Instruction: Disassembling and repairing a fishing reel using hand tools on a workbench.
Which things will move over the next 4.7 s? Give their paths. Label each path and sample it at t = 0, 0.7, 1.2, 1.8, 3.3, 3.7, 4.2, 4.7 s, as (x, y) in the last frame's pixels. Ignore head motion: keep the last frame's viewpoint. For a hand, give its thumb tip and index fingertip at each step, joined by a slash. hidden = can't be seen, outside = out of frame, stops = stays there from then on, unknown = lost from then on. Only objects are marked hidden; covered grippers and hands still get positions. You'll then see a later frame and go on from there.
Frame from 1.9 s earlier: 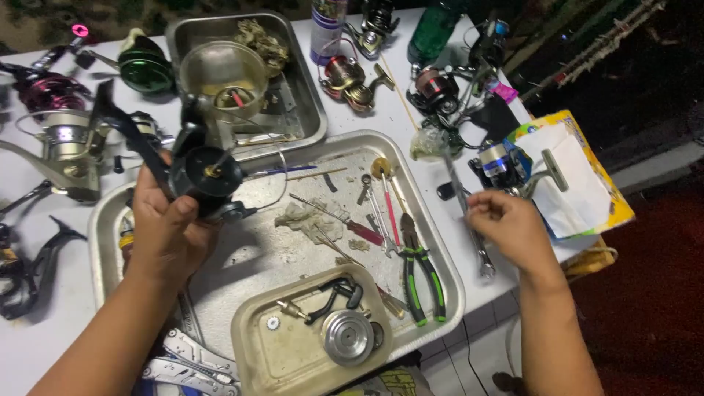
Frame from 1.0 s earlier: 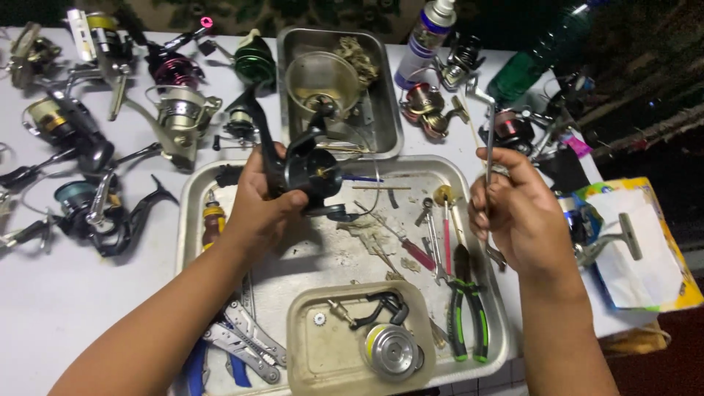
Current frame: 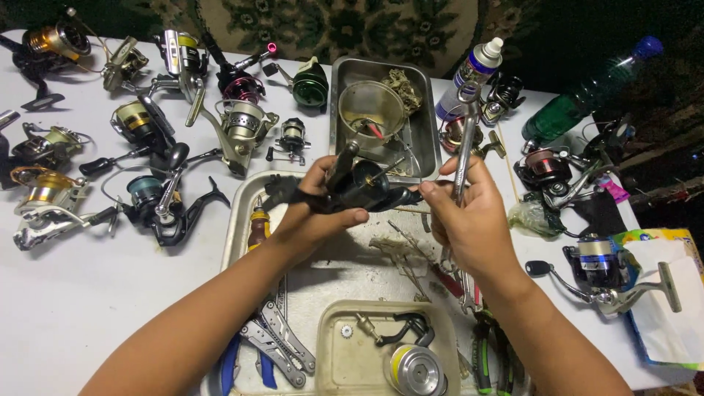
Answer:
black spinning reel body without spool: (347, 192) (349, 205) (349, 210) (347, 214) (354, 229) (355, 227) (352, 223) (357, 227)
silver offset ring wrench: (459, 189) (498, 214) (457, 234) (454, 247) (454, 259) (435, 280) (439, 278) (452, 288)
left hand: (369, 216)/(353, 161) (376, 233)/(370, 183) (377, 241)/(372, 182) (370, 244)/(375, 187) (375, 249)/(372, 193) (374, 240)/(368, 192) (367, 236)/(360, 186) (376, 255)/(378, 195)
right hand: (423, 185)/(437, 171) (472, 228)/(466, 197) (445, 244)/(428, 214) (446, 260)/(424, 223) (442, 278)/(432, 233) (425, 301)/(418, 250) (436, 297)/(423, 246) (453, 286)/(430, 246)

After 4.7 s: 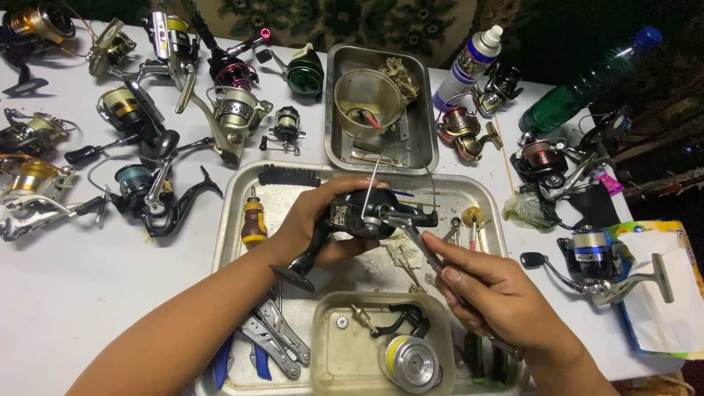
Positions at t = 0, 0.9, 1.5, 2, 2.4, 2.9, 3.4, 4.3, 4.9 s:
silver offset ring wrench: (448, 278) (405, 285) (445, 265) (427, 280) (449, 260) (422, 286) (452, 258) (418, 288) (448, 279)
left hand: (371, 246)/(373, 184) (361, 227)/(353, 177) (361, 225)/(359, 176) (369, 227)/(362, 185) (366, 228)/(363, 183) (366, 219)/(361, 187) (367, 237)/(367, 187) (363, 216)/(355, 187) (365, 244)/(361, 195)
right hand: (449, 277)/(425, 236) (407, 286)/(404, 232) (443, 272)/(431, 228) (426, 292)/(417, 237) (439, 265)/(429, 220) (418, 298)/(415, 238) (453, 269)/(426, 223) (416, 305)/(414, 241) (437, 289)/(415, 239)

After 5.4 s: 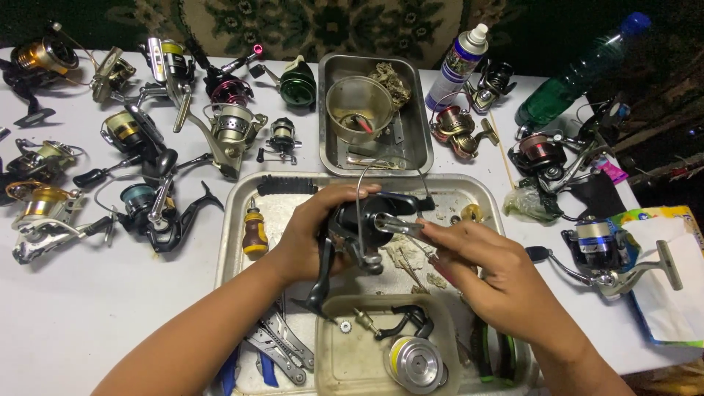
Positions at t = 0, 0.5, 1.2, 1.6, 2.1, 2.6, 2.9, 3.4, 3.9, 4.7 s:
silver offset ring wrench: (455, 247) (442, 258) (432, 264) (458, 256) (448, 262) (432, 270) (456, 252) (443, 264) (444, 256) (434, 269)
left hand: (367, 254)/(361, 196) (371, 243)/(357, 185) (369, 246)/(355, 191) (368, 260)/(374, 203) (372, 252)/(360, 192) (367, 252)/(350, 194) (362, 259)/(369, 202) (371, 255)/(351, 196) stops
right hand: (441, 263)/(420, 223) (424, 260)/(414, 222) (412, 268)/(403, 233) (440, 264)/(416, 241) (427, 272)/(414, 235) (407, 278)/(402, 238) (444, 263)/(413, 242) (420, 280)/(413, 239) (433, 269)/(407, 233) (417, 276)/(412, 232)

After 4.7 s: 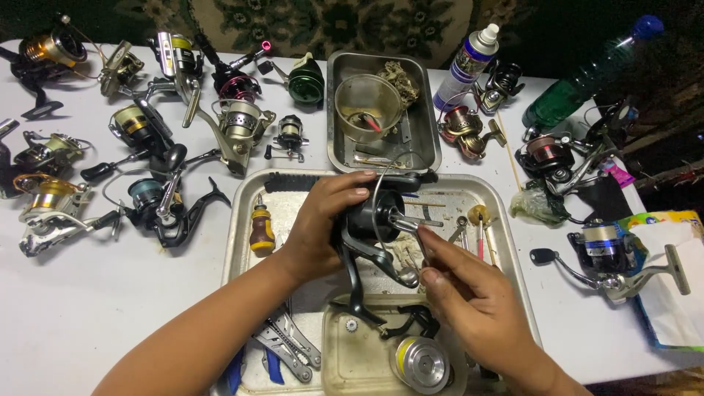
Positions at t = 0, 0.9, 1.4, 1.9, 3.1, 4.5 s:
black spinning reel body without spool: (363, 224) (362, 223) (364, 221) (364, 229) (367, 235) (371, 239)
silver offset ring wrench: (444, 270) (463, 250) (434, 281) (466, 233) (467, 233) (448, 276)
left hand: (383, 242)/(363, 194) (379, 252)/(370, 189) (376, 232)/(361, 195) (381, 259)/(372, 200) (382, 266)/(374, 205) (392, 258)/(370, 209)
right hand: (427, 276)/(422, 232) (443, 261)/(430, 223) (420, 282)/(416, 228) (443, 258)/(423, 223) (445, 256)/(424, 234) (429, 274)/(427, 245)

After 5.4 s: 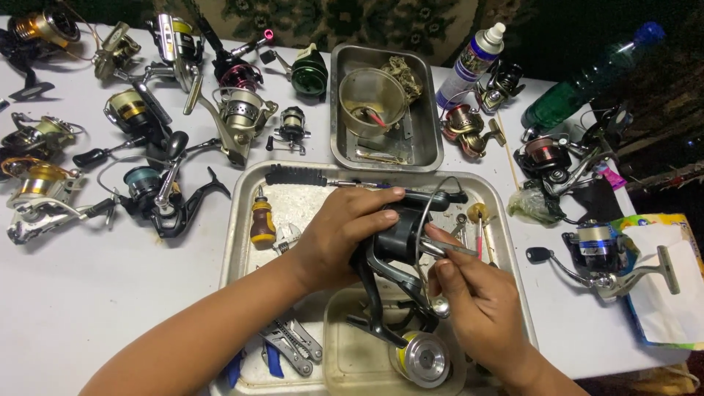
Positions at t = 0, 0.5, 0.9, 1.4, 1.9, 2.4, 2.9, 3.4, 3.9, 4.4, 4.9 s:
silver offset ring wrench: (455, 280) (462, 279) (464, 275) (467, 270) (458, 276) (462, 272) (469, 269) (472, 271) (458, 274) (456, 273) (459, 267)
left hand: (400, 253)/(391, 218) (400, 280)/(403, 214) (393, 279)/(409, 217) (396, 256)/(397, 205) (396, 256)/(394, 209) (397, 283)/(402, 209) (394, 280)/(409, 215) (397, 263)/(396, 202) (396, 248)/(393, 205) (398, 256)/(394, 206) (399, 280)/(397, 203)
right hand: (442, 266)/(431, 230) (439, 266)/(429, 243) (442, 266)/(426, 243) (442, 261)/(431, 228) (435, 260)/(424, 231) (434, 260)/(425, 229) (439, 261)/(426, 240) (438, 256)/(431, 225) (432, 252)/(420, 228) (434, 250)/(421, 229) (433, 245)/(425, 230)

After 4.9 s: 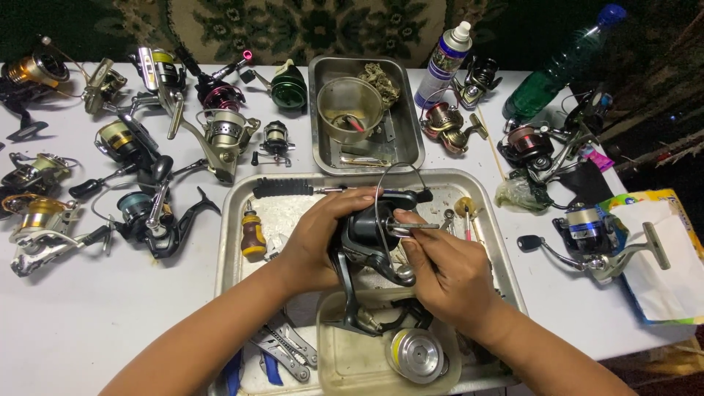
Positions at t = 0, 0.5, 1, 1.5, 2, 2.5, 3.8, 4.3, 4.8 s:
black spinning reel body without spool: (361, 236) (362, 238) (357, 217) (340, 190) (334, 184) (353, 200) (346, 208) (348, 214) (355, 218)
silver offset ring wrench: (435, 260) (441, 259) (462, 234) (566, 247) (521, 242) (510, 244) stops
left hand: (380, 277)/(370, 203) (378, 267)/(374, 207) (375, 240)/(361, 187) (352, 196)/(344, 164) (329, 179)/(335, 180) (342, 195)/(366, 174) (326, 193)/(333, 213) (327, 196)/(340, 203) (340, 200)/(338, 207)
right hand: (409, 240)/(400, 227) (411, 244)/(402, 224) (436, 218)/(423, 194) (553, 210)/(555, 175) (499, 208)/(502, 180) (495, 194)/(496, 165) (523, 190)/(493, 219) (510, 196)/(495, 198) (453, 220)/(449, 198)

